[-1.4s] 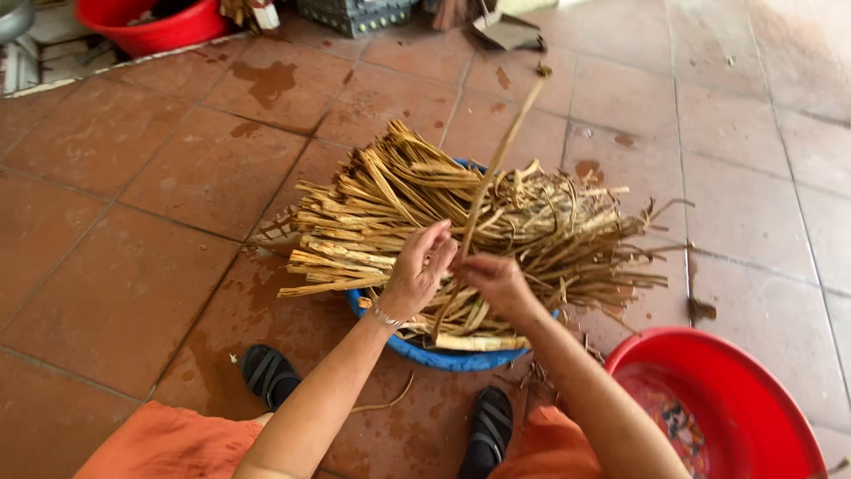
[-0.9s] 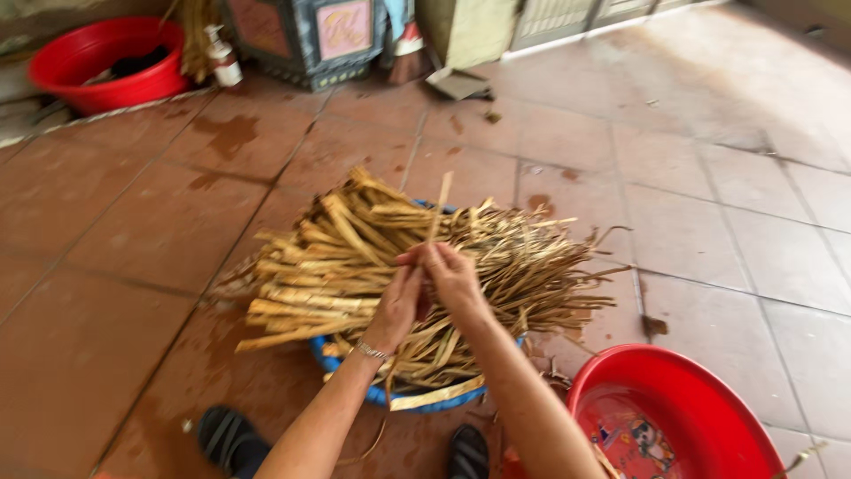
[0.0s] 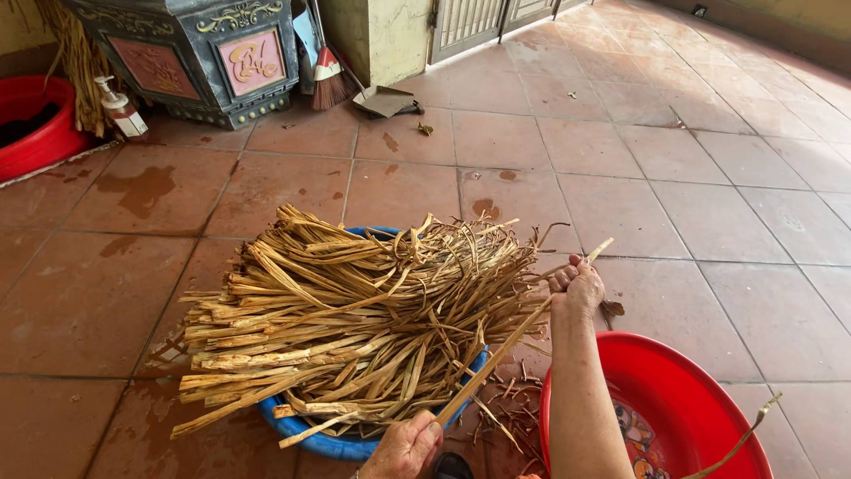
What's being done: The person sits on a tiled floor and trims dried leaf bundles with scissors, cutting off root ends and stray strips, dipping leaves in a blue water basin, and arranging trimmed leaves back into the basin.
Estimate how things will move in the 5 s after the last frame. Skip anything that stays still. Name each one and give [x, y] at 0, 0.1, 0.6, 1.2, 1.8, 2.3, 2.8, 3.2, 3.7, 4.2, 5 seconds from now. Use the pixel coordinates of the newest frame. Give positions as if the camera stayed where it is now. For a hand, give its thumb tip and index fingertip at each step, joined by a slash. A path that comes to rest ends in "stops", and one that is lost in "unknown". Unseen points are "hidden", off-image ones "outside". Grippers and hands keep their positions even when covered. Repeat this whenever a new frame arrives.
long pale dried leaf strip: [512, 339] [501, 326] [457, 303] [522, 336] [484, 323] [641, 412] outside outside stops
tan dried leaf strip: hidden hidden hidden hidden hidden hidden [403, 378] [418, 365] [419, 353] [415, 332] [392, 300]
left hand: [434, 427]/[432, 441] [423, 408]/[423, 423] [430, 360]/[430, 382] [431, 438]/[429, 462] [376, 410]/[368, 427] [397, 433]/[392, 421] [384, 408]/[382, 404] [400, 405]/[404, 395] [372, 422]/[375, 413] [395, 385]/[394, 384] [390, 305]/[397, 299]
right hand: [586, 255]/[574, 256] [576, 247]/[561, 246] [479, 258]/[466, 264] [590, 277]/[577, 277] [563, 262]/[549, 264] [750, 339]/[730, 346] [740, 461]/[770, 478] [462, 380]/[444, 391] [443, 309]/[436, 300] [439, 263]/[420, 259] [389, 350]/[384, 351]

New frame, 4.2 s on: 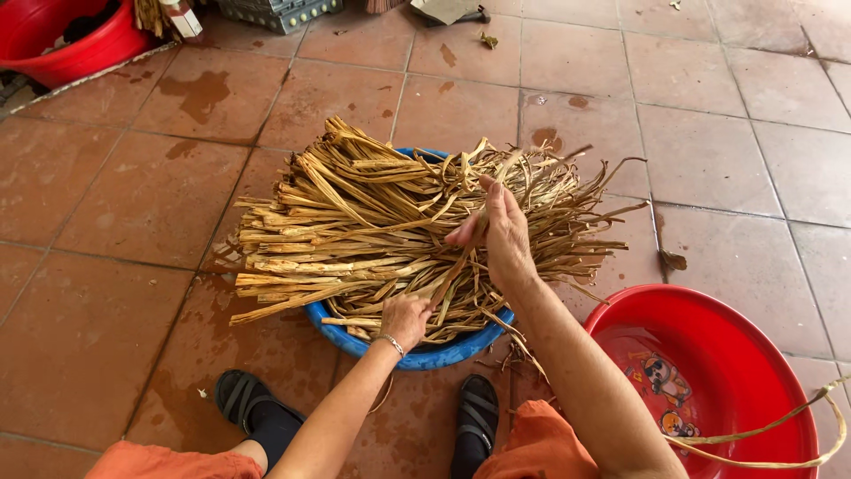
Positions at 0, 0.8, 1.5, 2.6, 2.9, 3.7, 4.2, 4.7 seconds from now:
tan dried leaf strip: [459, 262] [438, 226] [483, 340] [473, 361] [457, 367] [459, 323] [470, 318] [535, 269]
black scissors: outside outside outside outside [525, 431] outside hidden hidden
left hand: [433, 311]/[432, 309] [435, 232]/[442, 226] [496, 323]/[497, 318] [504, 362]/[494, 363] [493, 372]/[484, 376] [466, 285]/[472, 277] [488, 286]/[493, 290] [499, 300]/[496, 322]
right hand: [493, 191]/[472, 185] [431, 276]/[425, 277] outside outside/[522, 472] [513, 444]/[511, 414] outside [544, 288]/[528, 271] [611, 183]/[595, 195]

